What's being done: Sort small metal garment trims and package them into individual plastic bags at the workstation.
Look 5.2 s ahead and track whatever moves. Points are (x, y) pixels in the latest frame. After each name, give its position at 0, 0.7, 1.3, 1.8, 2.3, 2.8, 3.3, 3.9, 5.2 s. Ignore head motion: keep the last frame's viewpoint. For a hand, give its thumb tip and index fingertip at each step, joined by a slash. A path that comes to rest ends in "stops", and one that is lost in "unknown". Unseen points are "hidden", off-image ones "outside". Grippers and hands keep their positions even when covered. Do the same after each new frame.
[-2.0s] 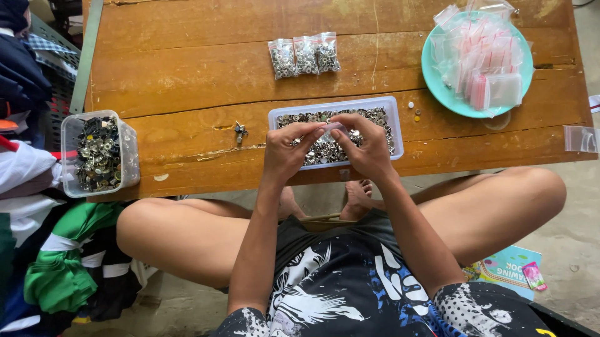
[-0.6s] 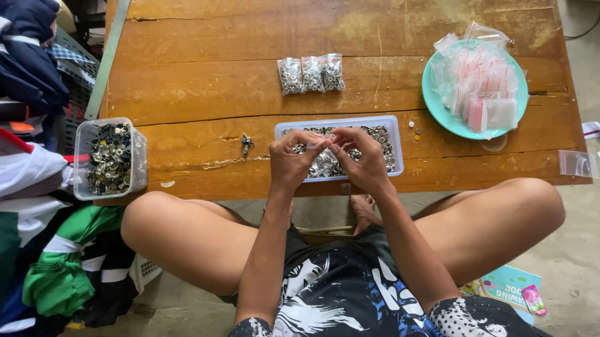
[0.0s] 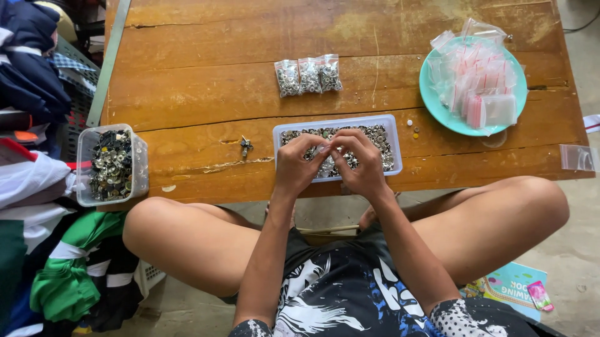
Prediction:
small clear zip bag: (327, 154) (322, 155) (325, 155) (324, 145) (324, 134) (329, 138) (326, 146) (326, 151) (330, 157)
left hand: (332, 147)/(331, 146) (331, 149)/(335, 142) (336, 153)/(339, 137) (340, 159)/(322, 115) (310, 135)/(293, 112) (307, 127)/(307, 125) (336, 158)/(334, 128) (336, 165)/(335, 132) (336, 163)/(339, 144)
right hand: (331, 151)/(329, 145) (334, 147)/(330, 147) (336, 160)/(326, 154) (339, 146)/(329, 135) (348, 138)/(335, 132) (353, 145)/(341, 144) (343, 160)/(328, 153) (340, 164)/(327, 155) (329, 177)/(329, 164)

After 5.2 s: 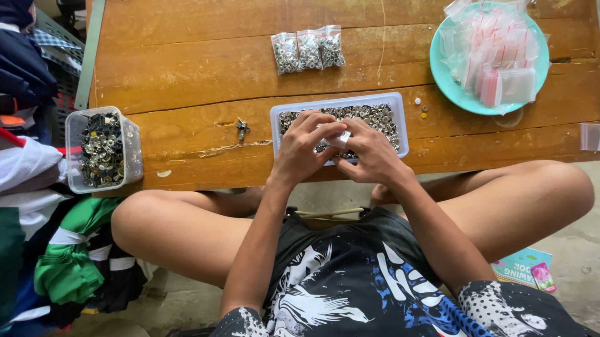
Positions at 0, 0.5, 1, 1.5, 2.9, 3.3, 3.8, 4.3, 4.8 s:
small clear zip bag: (336, 139) (334, 133) (336, 120) (333, 130) (334, 134) (333, 130) (333, 131) (328, 126) (325, 126)
left hand: (342, 146)/(345, 126) (343, 151)/(344, 113) (314, 118)/(306, 88) (316, 113)/(318, 118) (349, 145)/(347, 118) (344, 142)/(343, 114) (341, 142)/(344, 116) (341, 134)/(338, 108) (337, 137)/(334, 108)
right hand: (334, 161)/(335, 147) (342, 144)/(331, 142) (350, 134)/(335, 127) (343, 142)/(330, 135) (349, 155)/(332, 135) (346, 152)/(336, 139) (339, 151)/(334, 136) (371, 113)/(368, 101) (347, 128)/(346, 120)

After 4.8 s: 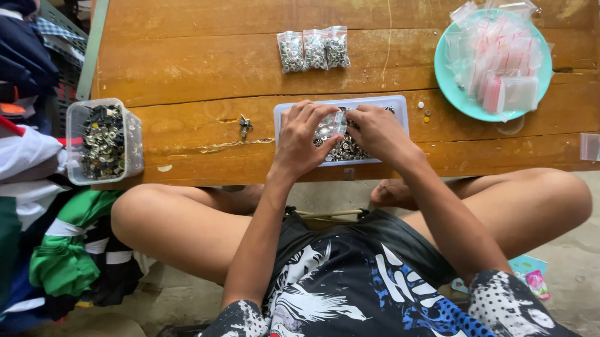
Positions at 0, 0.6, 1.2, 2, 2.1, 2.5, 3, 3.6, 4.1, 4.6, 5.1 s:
right hand: (349, 130)/(349, 122) (364, 129)/(358, 123) (364, 128)/(357, 120) (358, 128)/(355, 122) (360, 127)/(354, 119) (370, 125)/(351, 111) (368, 125)/(349, 111) (355, 126)/(348, 114) (364, 127)/(346, 114) (360, 126)/(347, 122) (350, 124)/(347, 114)

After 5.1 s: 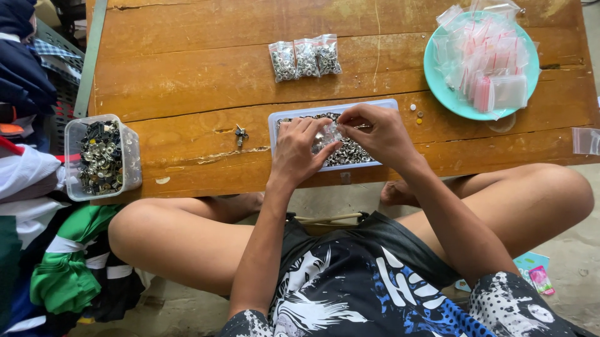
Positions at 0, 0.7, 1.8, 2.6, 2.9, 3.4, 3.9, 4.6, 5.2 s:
right hand: (342, 129)/(339, 120) (333, 135)/(329, 136) (345, 139)/(340, 131) (347, 126)/(342, 123) (347, 133)/(342, 128) (344, 133)/(340, 124) (351, 125)/(342, 112) (342, 132)/(336, 120) (353, 127)/(335, 115)

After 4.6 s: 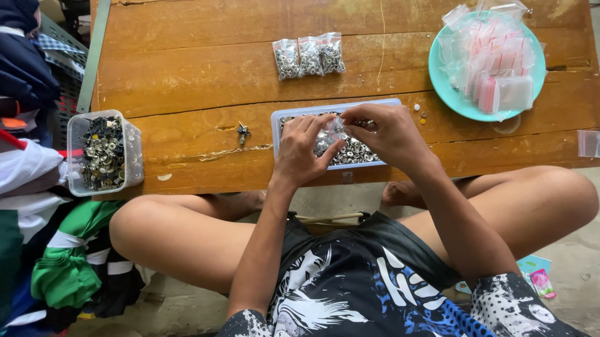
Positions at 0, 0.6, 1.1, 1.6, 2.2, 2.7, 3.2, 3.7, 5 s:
right hand: (348, 129)/(342, 117) (359, 124)/(341, 112) (364, 113)/(352, 106) (350, 132)/(341, 123) (353, 128)/(348, 117) (355, 118)/(350, 103) (362, 124)/(347, 118) (358, 121)/(345, 112) (351, 127)/(345, 120)

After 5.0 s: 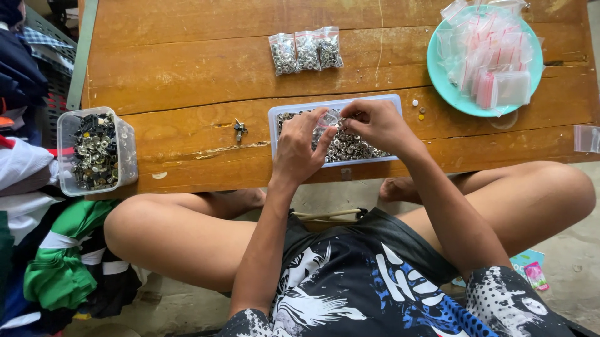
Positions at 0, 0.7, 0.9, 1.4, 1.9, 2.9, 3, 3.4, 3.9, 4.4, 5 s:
right hand: (348, 123)/(342, 116) (358, 114)/(346, 104) (358, 120)/(348, 95) (350, 122)/(342, 108) (348, 126)/(340, 115) (349, 124)/(338, 112) (351, 118)/(344, 107) (341, 132)/(337, 117) (350, 117)/(342, 109) (356, 115)/(351, 107) (361, 115)/(345, 107)

